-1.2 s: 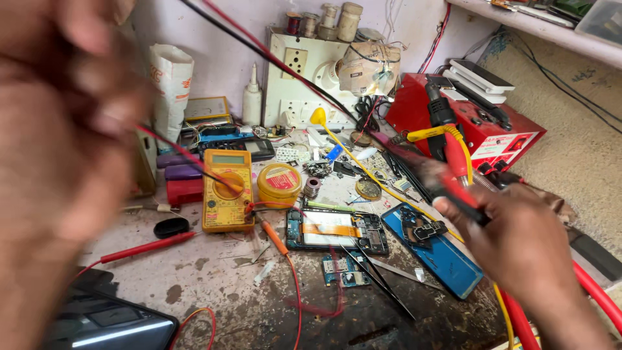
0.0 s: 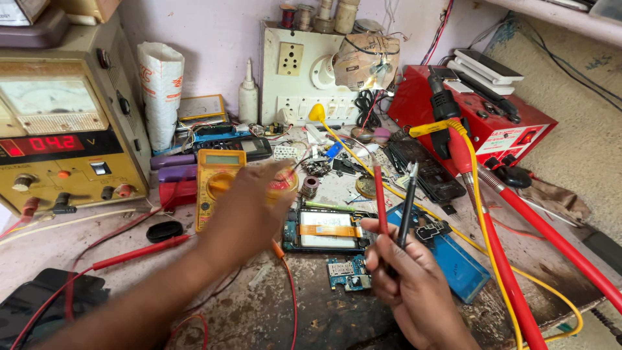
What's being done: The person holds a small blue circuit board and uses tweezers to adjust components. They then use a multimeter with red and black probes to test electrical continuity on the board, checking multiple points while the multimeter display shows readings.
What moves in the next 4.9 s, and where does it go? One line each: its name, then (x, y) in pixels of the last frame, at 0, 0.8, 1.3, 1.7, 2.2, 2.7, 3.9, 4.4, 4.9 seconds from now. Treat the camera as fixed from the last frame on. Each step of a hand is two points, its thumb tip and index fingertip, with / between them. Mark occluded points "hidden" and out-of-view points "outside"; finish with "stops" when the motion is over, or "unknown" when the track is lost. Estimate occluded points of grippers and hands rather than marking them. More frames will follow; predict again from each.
red test probe: (381, 204) (384, 204) (323, 199) (326, 218) (321, 224) (319, 228) (314, 219) stops
black test probe: (406, 214) (410, 212) (443, 215) (457, 313) (444, 275) (442, 275) (456, 265) (443, 277) (443, 275)
yellow multimeter: (219, 185) (219, 170) (226, 183) stops
left hand: (300, 189)/(293, 147) (233, 223)/(231, 208) (349, 229)/(355, 233) (353, 243)/(352, 241) (345, 248)/(339, 248) (343, 253)/(337, 252) (341, 246)/(335, 248) stops
right hand: (384, 242)/(367, 228) (391, 240)/(377, 222) (424, 243)/(399, 243) (406, 283)/(404, 277) (408, 288)/(406, 276) (416, 285)/(404, 275) (451, 271)/(419, 273) (413, 294)/(409, 277) (416, 291)/(411, 278)

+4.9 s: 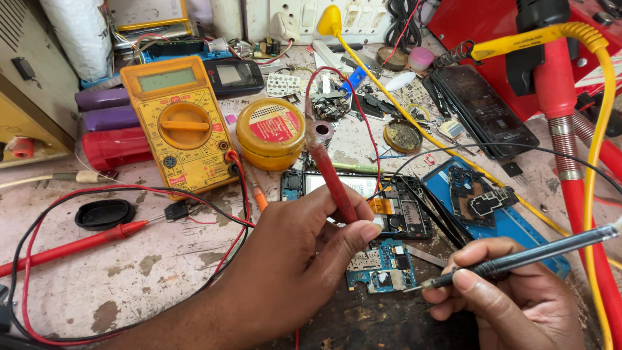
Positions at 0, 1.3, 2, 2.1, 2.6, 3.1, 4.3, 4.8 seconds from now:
black test probe: (510, 262) (502, 282) (503, 281) (504, 280) (504, 282) (502, 285) (505, 279) (504, 280)
right hand: (465, 277)/(459, 259) (445, 291)/(449, 275) (442, 293)/(447, 276) (441, 292)/(445, 276) stops

